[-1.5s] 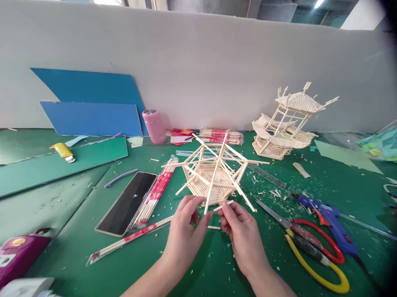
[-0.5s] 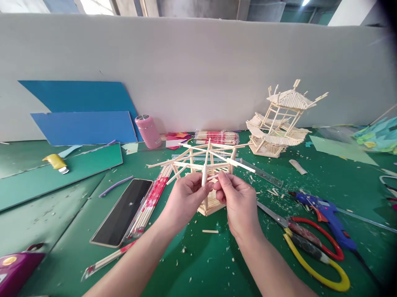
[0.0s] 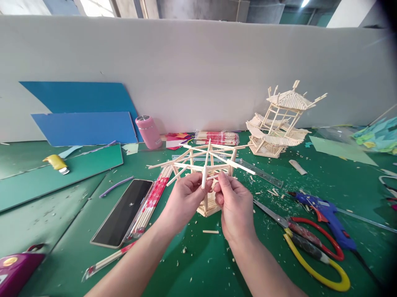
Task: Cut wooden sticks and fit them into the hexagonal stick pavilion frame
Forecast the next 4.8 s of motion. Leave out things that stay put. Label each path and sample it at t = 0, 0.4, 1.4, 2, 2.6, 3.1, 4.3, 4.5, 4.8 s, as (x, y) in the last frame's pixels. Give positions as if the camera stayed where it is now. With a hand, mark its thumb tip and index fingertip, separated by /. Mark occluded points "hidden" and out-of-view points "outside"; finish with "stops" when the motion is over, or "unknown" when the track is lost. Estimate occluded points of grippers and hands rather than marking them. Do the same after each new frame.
short wooden stick: (214, 179) (214, 178) (214, 178) (213, 178) (213, 180) (213, 180) (229, 213) (229, 219) (224, 228)
left hand: (216, 181)/(217, 186) (214, 180)/(216, 188) (212, 179)/(214, 190) (212, 181)/(210, 195) (215, 183)/(217, 183) (212, 185)/(218, 185) (217, 222)/(220, 232) (228, 227)/(230, 245) (228, 234)/(232, 231)
right hand: (221, 173)/(217, 188) (223, 173)/(216, 190) (220, 175)/(216, 192) (219, 175)/(215, 191) (218, 176)/(215, 192) (219, 177)/(217, 193) (230, 211)/(230, 228) (229, 220)/(228, 237) (231, 229)/(223, 225)

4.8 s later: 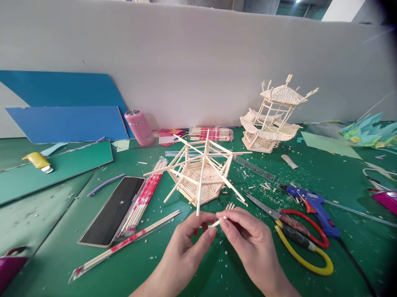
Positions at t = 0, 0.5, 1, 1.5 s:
scissors with red and yellow handles: (288, 229) (288, 229) (287, 228) (290, 246)
left hand: (220, 229)/(224, 225) (220, 224)/(225, 226) (216, 224)/(217, 231) (212, 219)/(210, 227)
right hand: (222, 224)/(214, 220) (300, 239)/(292, 218) (308, 244)/(297, 225) (290, 253)/(297, 243)

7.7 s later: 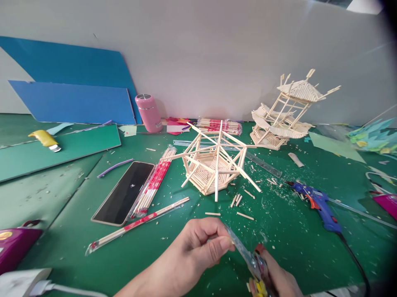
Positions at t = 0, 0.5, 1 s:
short wooden stick: (231, 241) (231, 231) (233, 224)
left hand: (233, 236)/(234, 257) (233, 228)/(236, 240) (235, 221)/(235, 235)

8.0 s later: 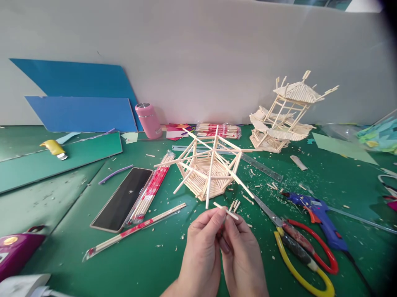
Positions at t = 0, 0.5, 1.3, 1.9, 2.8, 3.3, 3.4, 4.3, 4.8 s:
short wooden stick: (226, 211) (224, 210) (224, 212) (222, 210) (227, 180) (227, 165) (226, 165) (224, 165) (223, 164)
left hand: (226, 211)/(230, 217) (227, 213)/(229, 215) (226, 215)/(228, 216) (224, 217)/(225, 214) (211, 180)/(214, 181) (217, 175)/(220, 173) stops
right hand: (228, 216)/(223, 217) (229, 214)/(224, 218) (225, 214)/(225, 220) (226, 212)/(219, 217) (228, 179)/(228, 187) (227, 165)/(228, 174) (226, 164)/(226, 174) (224, 163)/(225, 175) (223, 164)/(222, 175)

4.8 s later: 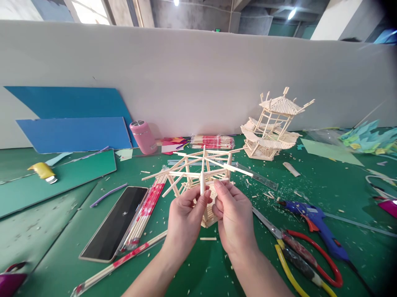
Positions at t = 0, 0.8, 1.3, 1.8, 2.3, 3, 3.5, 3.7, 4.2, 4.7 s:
hexagonal stick pavilion frame: (202, 178) (202, 179) (200, 179) (201, 180) (201, 181) (198, 181) (197, 183) (198, 187) (191, 189) (195, 182)
short wooden stick: (217, 181) (216, 183) (215, 183) (215, 184) (215, 184) (212, 184) (208, 184) (205, 185) (196, 190) hidden
left hand: (213, 193)/(216, 188) (212, 194)/(216, 192) (211, 195)/(216, 195) (211, 195)/(216, 197) (209, 194)/(214, 196) (208, 191)/(211, 199) (204, 189)/(204, 205) (199, 189)/(198, 208) (187, 189)/(185, 185) (201, 192)/(208, 179)
right hand: (216, 180)/(217, 192) (216, 181)/(215, 191) (215, 181)/(214, 191) (215, 181)/(214, 194) (214, 183)/(217, 200) (212, 183)/(211, 191) (218, 192)/(215, 198) (219, 198)/(223, 187) (208, 191)/(206, 202) (208, 191)/(216, 208)

